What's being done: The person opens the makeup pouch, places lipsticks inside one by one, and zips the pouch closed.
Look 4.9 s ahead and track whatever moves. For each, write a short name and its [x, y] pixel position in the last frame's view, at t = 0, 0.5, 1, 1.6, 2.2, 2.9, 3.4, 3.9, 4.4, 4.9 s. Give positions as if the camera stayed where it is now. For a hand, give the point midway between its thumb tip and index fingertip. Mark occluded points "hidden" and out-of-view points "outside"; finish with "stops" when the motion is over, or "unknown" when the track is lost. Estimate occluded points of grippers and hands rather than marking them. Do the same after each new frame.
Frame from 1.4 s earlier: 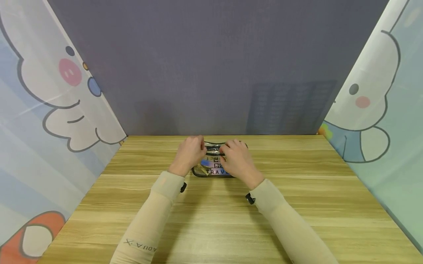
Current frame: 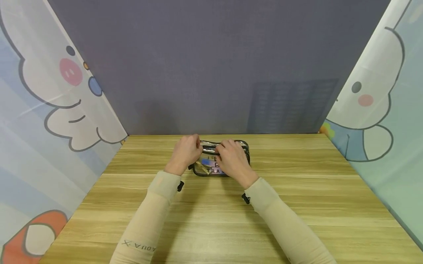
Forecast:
left hand: [197, 148] [195, 148] [192, 148] [189, 149] [186, 150] [189, 150] [187, 152] [185, 156] [188, 157] [192, 158]

